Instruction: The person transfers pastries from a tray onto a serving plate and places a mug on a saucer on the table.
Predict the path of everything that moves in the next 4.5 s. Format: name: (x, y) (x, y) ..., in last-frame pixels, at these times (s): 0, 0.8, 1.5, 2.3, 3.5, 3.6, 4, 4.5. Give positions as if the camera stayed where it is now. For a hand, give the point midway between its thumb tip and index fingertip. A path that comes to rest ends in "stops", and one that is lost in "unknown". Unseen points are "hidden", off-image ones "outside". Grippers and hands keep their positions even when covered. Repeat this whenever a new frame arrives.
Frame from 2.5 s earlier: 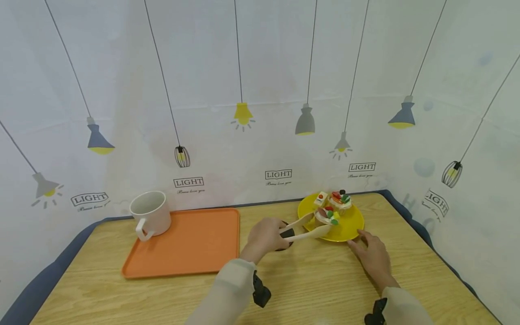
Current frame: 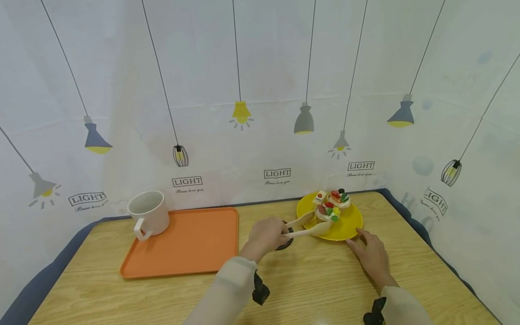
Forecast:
cream plastic tongs: (298, 228) (299, 230) (297, 230) (301, 231) (284, 230) (282, 229) (271, 226) (257, 225)
left hand: (287, 237) (286, 239) (284, 234) (286, 234) (269, 235) (267, 234) (259, 233) (247, 234)

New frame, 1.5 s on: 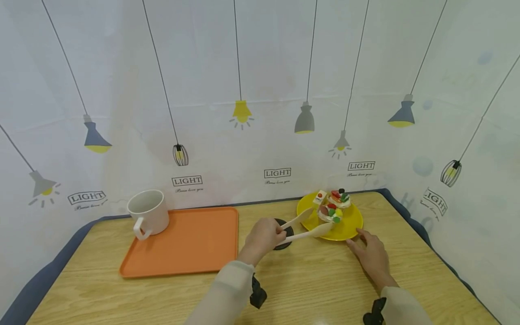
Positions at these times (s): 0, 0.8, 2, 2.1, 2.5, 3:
cream plastic tongs: (297, 229) (301, 231) (284, 229) (282, 229) (271, 226) (257, 225)
left hand: (284, 234) (286, 234) (269, 234) (267, 233) (259, 233) (247, 234)

